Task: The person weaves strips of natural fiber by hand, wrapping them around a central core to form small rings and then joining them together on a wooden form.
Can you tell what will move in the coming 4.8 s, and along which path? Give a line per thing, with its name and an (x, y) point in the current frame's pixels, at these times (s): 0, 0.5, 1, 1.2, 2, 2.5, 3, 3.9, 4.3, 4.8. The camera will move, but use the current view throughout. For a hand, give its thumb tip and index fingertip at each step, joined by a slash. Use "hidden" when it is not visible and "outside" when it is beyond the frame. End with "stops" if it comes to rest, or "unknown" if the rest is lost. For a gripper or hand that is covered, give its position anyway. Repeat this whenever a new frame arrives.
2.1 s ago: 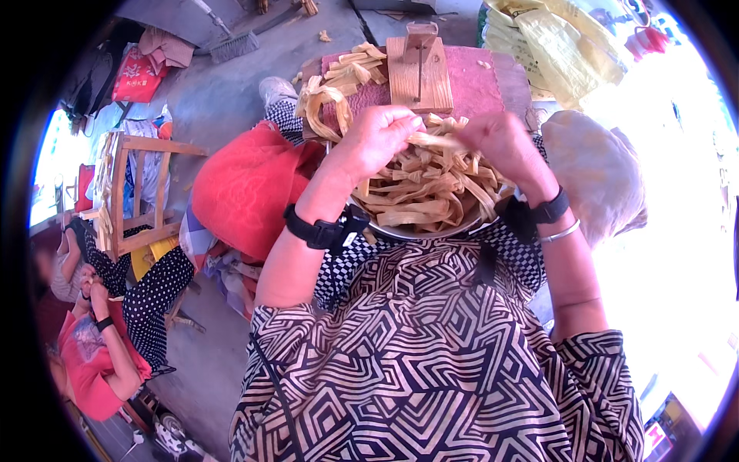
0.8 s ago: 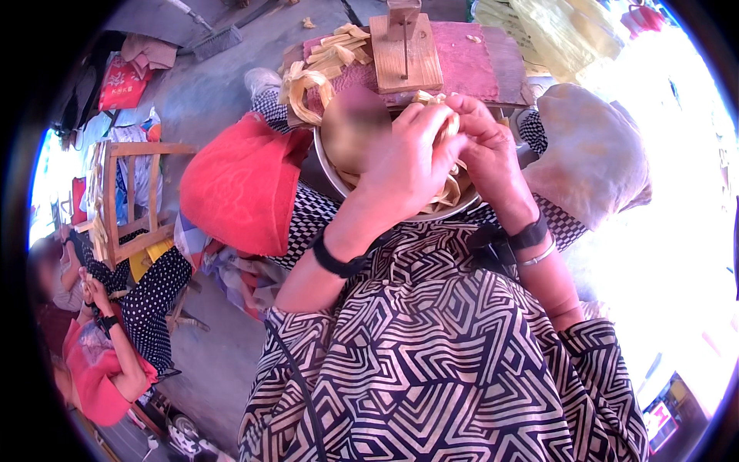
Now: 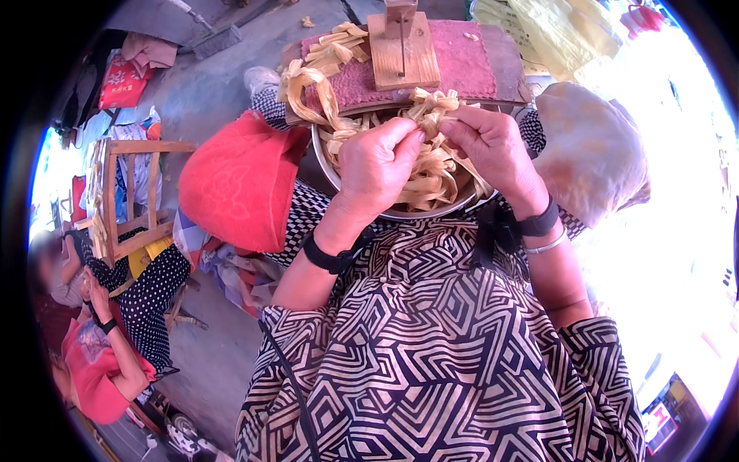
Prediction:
short pale yellow strip: (431, 122) (433, 121) (413, 115) (418, 95) (454, 104) (450, 119) (453, 123) (455, 125) (458, 134) (457, 141)
left hand: (421, 133)/(413, 134) (422, 130)/(412, 133) (417, 126)/(432, 130) (418, 101)/(437, 102) (443, 124)/(436, 120) (441, 131)/(438, 129) (442, 134)/(440, 129) (437, 129)/(436, 120) (450, 139)/(448, 136) (449, 139)/(451, 141)
right hand: (451, 124)/(446, 120) (442, 134)/(433, 101) (478, 114)/(478, 84) (444, 152)/(427, 131) (459, 104)/(459, 102) (447, 129)/(445, 120) (451, 136)/(456, 126) (470, 130)/(451, 117) (462, 135)/(460, 114) (461, 151)/(463, 135)

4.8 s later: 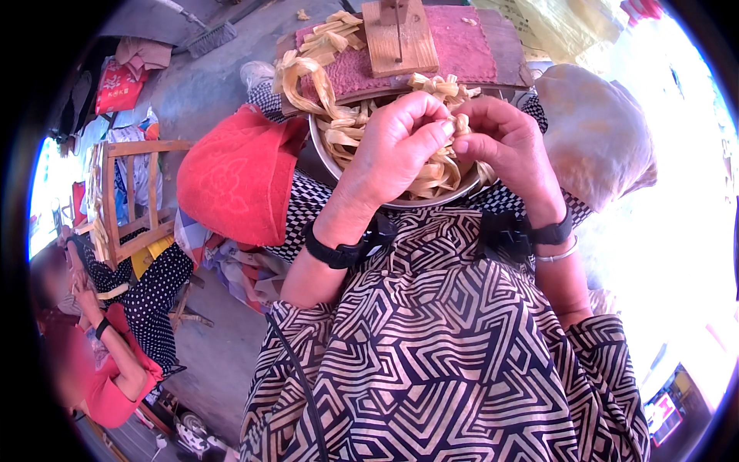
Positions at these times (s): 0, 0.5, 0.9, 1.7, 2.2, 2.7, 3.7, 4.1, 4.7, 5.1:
short pale yellow strip: (455, 126) (455, 129) (458, 133) (409, 41) (443, 50) hidden hidden hidden hidden hidden
long pale yellow strip: hidden hidden hidden hidden hidden hidden (412, 174) (420, 169) (411, 171) (431, 198)
left hand: (446, 124)/(448, 126) (435, 127)/(431, 114) (441, 133)/(433, 129) (389, 39)/(392, 36) (378, 58)/(387, 56) (470, 203)/(484, 180) (398, 149)/(390, 135) (397, 184)/(394, 172) (396, 175)/(395, 181) (411, 212)/(415, 214)
right hand: (459, 136)/(461, 119) (474, 136)/(476, 127) (479, 137)/(480, 130) (426, 42)/(427, 34) (451, 60)/(447, 60) (514, 93)/(505, 96) (447, 129)/(446, 107) (466, 132)/(465, 124) (461, 175)/(448, 160) (435, 193)/(429, 178)

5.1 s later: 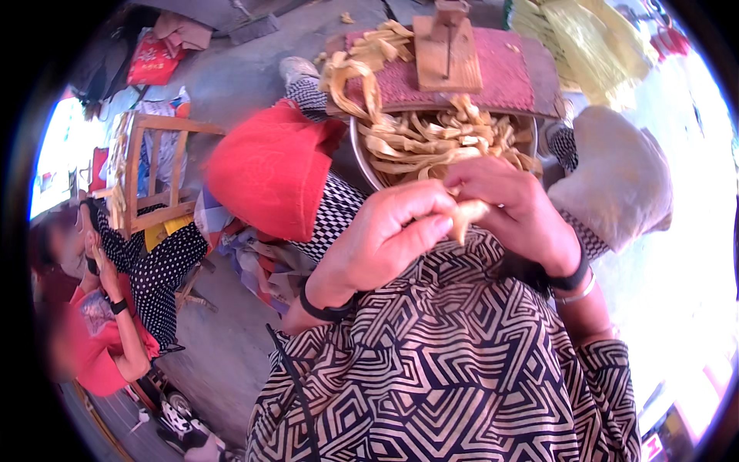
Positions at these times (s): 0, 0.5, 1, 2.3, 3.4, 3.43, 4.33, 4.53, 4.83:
long pale yellow strip: (465, 215) (404, 238) (396, 184) (489, 135) (465, 114) (463, 114) (455, 86) (441, 65) (428, 67)
left hand: (446, 226)/(449, 229) (317, 251)/(323, 244) (499, 209)/(503, 165) (488, 147)/(495, 121) (451, 125)/(437, 126) (452, 127)/(437, 129) (436, 98)/(436, 104) (416, 68)/(420, 69) (411, 67)/(405, 68)
right hand: (468, 211)/(464, 197) (562, 246)/(564, 235) (512, 203)/(517, 198) (486, 131)/(465, 128) (493, 121)/(491, 115) (494, 118)/(492, 113) (479, 94)/(470, 91) (477, 66)/(473, 66) (471, 75)/(471, 71)

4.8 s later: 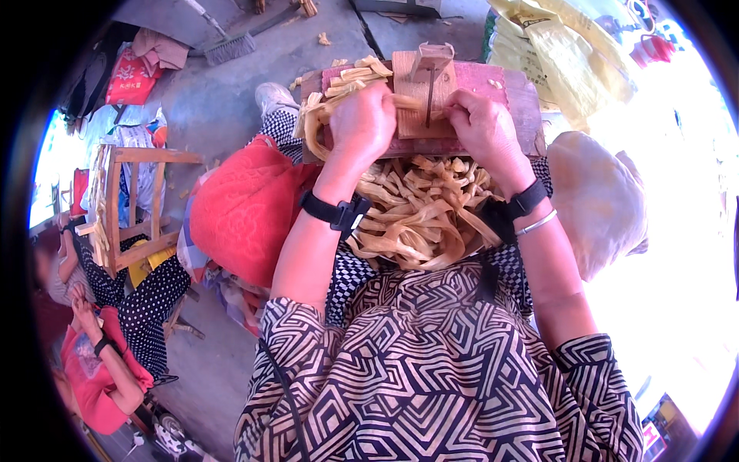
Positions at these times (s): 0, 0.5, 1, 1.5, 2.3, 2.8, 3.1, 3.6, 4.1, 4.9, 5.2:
long pale yellow strip: (409, 103) (447, 155) (471, 143) (466, 160) (431, 165) (442, 145) (427, 103) (439, 126) (508, 362) (480, 178) (465, 169)
left hand: (391, 101)/(385, 101) (445, 146)/(447, 154) (473, 164)/(477, 169) (452, 162)/(463, 143) (418, 181)/(419, 173) (426, 151)/(425, 154) (406, 103)/(410, 105) (439, 142)/(438, 138) (532, 306)/(531, 285) (472, 184)/(472, 194) (458, 184)/(466, 195)
right hand: (452, 111)/(451, 105) (456, 131)/(458, 130) (469, 143)/(464, 129) (465, 153)/(443, 155) (484, 152)/(491, 123) (464, 148)/(456, 142) (456, 104)/(454, 100) (455, 122)/(449, 116) (493, 306)/(477, 297) (473, 157)/(453, 147) (488, 166)/(469, 142)

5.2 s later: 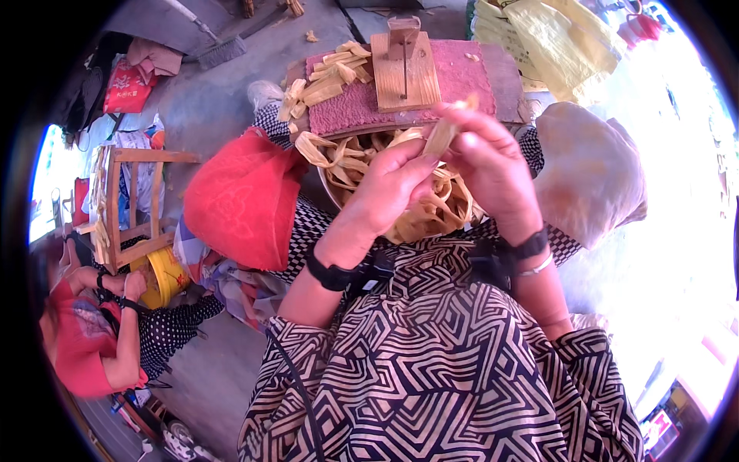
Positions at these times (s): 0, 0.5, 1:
long pale yellow strip: (442, 136) (465, 152) (439, 172)
left hand: (437, 153)/(447, 164) (450, 161)/(467, 156) (427, 140)/(421, 137)
right hand: (464, 130)/(443, 109) (499, 125)/(499, 87) (517, 117)/(495, 92)

